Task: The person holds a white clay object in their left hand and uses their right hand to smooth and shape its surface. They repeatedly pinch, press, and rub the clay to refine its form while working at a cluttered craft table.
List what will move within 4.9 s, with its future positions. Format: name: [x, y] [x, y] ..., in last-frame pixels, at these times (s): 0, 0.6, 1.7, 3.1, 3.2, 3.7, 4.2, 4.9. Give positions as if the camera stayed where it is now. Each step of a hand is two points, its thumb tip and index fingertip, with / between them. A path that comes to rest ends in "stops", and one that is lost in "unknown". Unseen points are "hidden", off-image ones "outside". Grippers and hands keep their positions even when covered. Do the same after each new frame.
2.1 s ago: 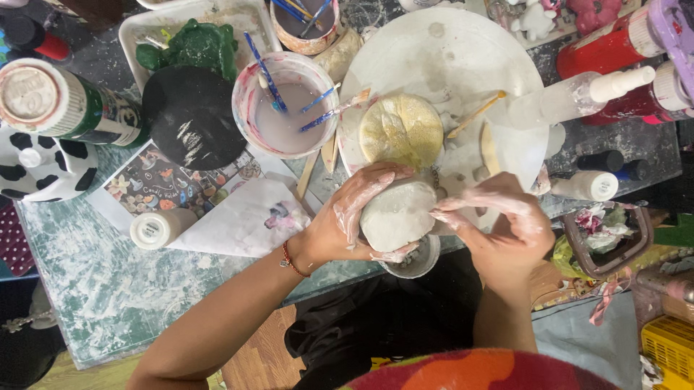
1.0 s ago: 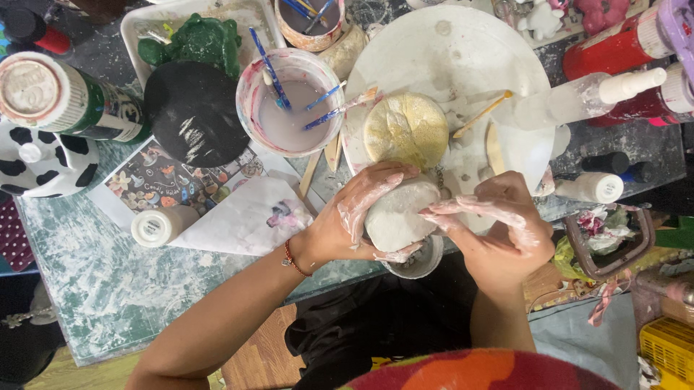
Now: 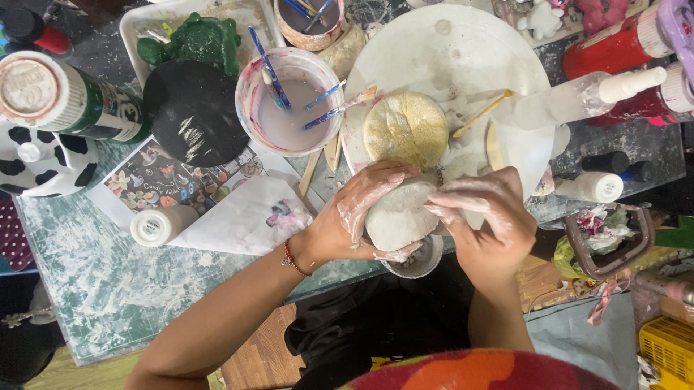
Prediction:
left hand: [414, 251]/[406, 175] [411, 253]/[405, 175] [411, 255]/[398, 198] [409, 251]/[397, 195] [410, 251]/[396, 197] [410, 251]/[394, 196] [405, 251]/[398, 199] [403, 255]/[390, 199]
right hand: [430, 200]/[438, 195] [412, 202]/[418, 185] [416, 190]/[427, 168] [404, 194]/[412, 180] [404, 193]/[411, 180] [410, 190]/[413, 182] [395, 192]/[411, 179] [409, 192]/[411, 181]

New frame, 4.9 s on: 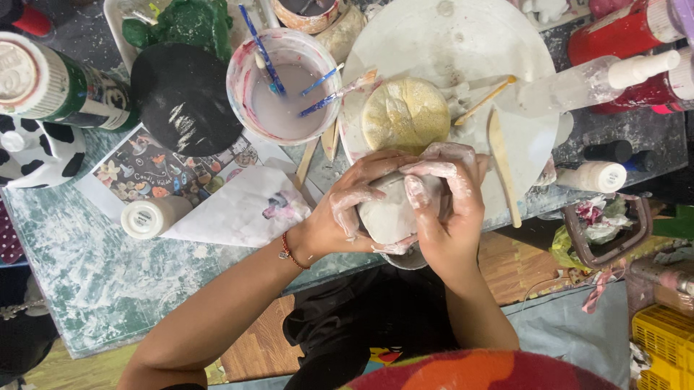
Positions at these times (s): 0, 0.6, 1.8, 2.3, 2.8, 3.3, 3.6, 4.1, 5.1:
left hand: [402, 249]/[390, 191] [400, 251]/[387, 197] [401, 253]/[386, 198] [397, 255]/[389, 201] [401, 254]/[387, 204] [402, 254]/[389, 196] [401, 254]/[389, 194] [404, 251]/[404, 207] [400, 253]/[396, 204]
right hand: [409, 184]/[412, 172] [410, 181]/[421, 161] [411, 187]/[441, 157] [409, 189]/[452, 161] [413, 189]/[455, 172] [408, 193]/[461, 171] [414, 192]/[461, 168] [401, 201]/[463, 160] [397, 197]/[453, 160]

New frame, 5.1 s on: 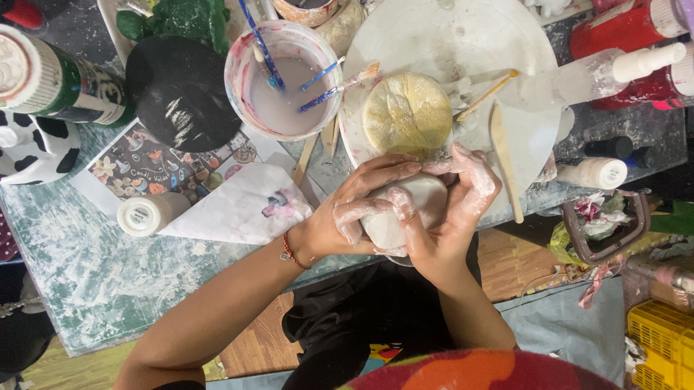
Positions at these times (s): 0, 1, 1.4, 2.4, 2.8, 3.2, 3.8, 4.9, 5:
left hand: [401, 253]/[398, 203] [406, 251]/[399, 199] [403, 252]/[392, 199] [393, 256]/[385, 202] [402, 250]/[403, 206] [402, 250]/[380, 195] [412, 243]/[387, 190] [403, 253]/[383, 193] [404, 252]/[385, 193]
right hand: [398, 196]/[456, 158] [392, 202]/[468, 141] [397, 194]/[465, 149] [397, 193]/[465, 149] [381, 205]/[459, 149] [427, 218]/[432, 183] [472, 204]/[451, 199] [400, 198]/[403, 190] [401, 203]/[407, 188]

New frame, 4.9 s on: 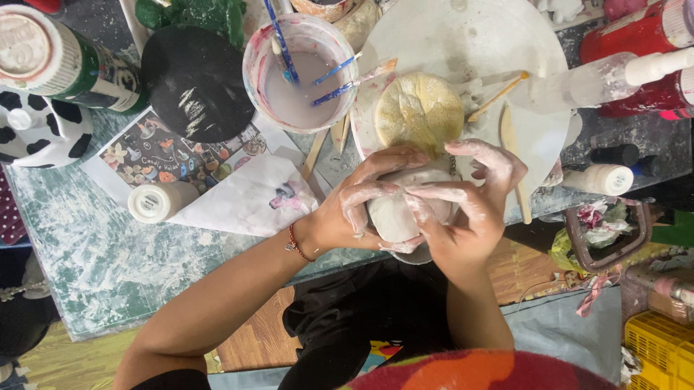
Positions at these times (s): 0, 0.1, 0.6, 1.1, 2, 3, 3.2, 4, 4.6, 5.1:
white clay piece: [408, 205] [409, 206] [408, 200] [417, 201] [415, 200] [416, 200] [418, 199] [426, 186] [441, 191] [449, 188]
left hand: [412, 250]/[397, 188] [413, 250]/[399, 188] [416, 244]/[390, 183] [408, 251]/[401, 183] [421, 241]/[403, 186] [423, 239]/[406, 184] [423, 240]/[407, 184] [434, 237]/[421, 185] [422, 238]/[440, 175] [430, 240]/[430, 179]
right hand: [412, 195]/[415, 187] [413, 199]/[419, 185] [551, 169]/[547, 170] [567, 210]/[539, 201] [530, 201]/[503, 194] [561, 174]/[541, 175] [546, 182]/[538, 182] [462, 184]/[477, 170] [431, 207]/[462, 163] [429, 212]/[442, 173]

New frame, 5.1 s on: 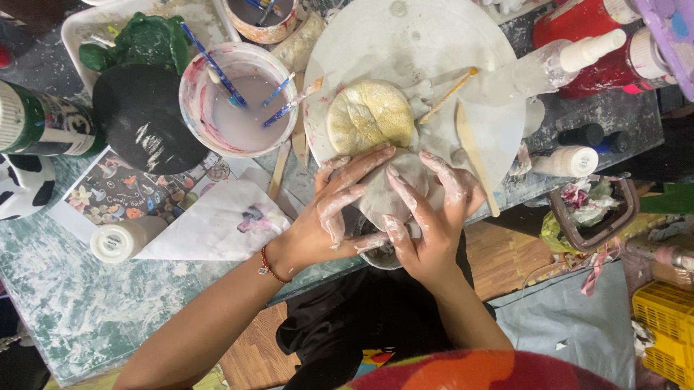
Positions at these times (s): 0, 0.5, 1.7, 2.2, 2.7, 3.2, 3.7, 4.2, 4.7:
left hand: [393, 243]/[367, 186] [392, 238]/[366, 185] [384, 245]/[372, 213] [377, 238]/[373, 218] [378, 238]/[371, 221] [363, 235]/[360, 221] [372, 252]/[366, 233] [381, 256]/[391, 244] [379, 234]/[399, 235]
right hand: [386, 216]/[394, 176] [382, 216]/[388, 179] [393, 219]/[416, 202] [378, 213]/[405, 190] [375, 220]/[406, 179] [367, 223]/[384, 166] [369, 242]/[377, 178] [454, 165]/[465, 155] [447, 179]/[447, 161]

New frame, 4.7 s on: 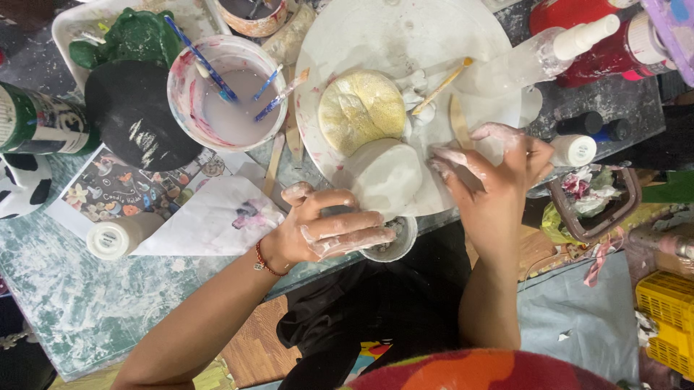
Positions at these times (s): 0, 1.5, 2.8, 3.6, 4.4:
left hand: [375, 227]/[394, 229] [342, 188]/[343, 171] [352, 180]/[352, 165] [353, 189]/[350, 170] [343, 189]/[342, 172]
right hand: [444, 171]/[444, 153] [391, 191]/[397, 185] [378, 178]/[375, 161] [376, 170]/[378, 152] [361, 182]/[364, 172]

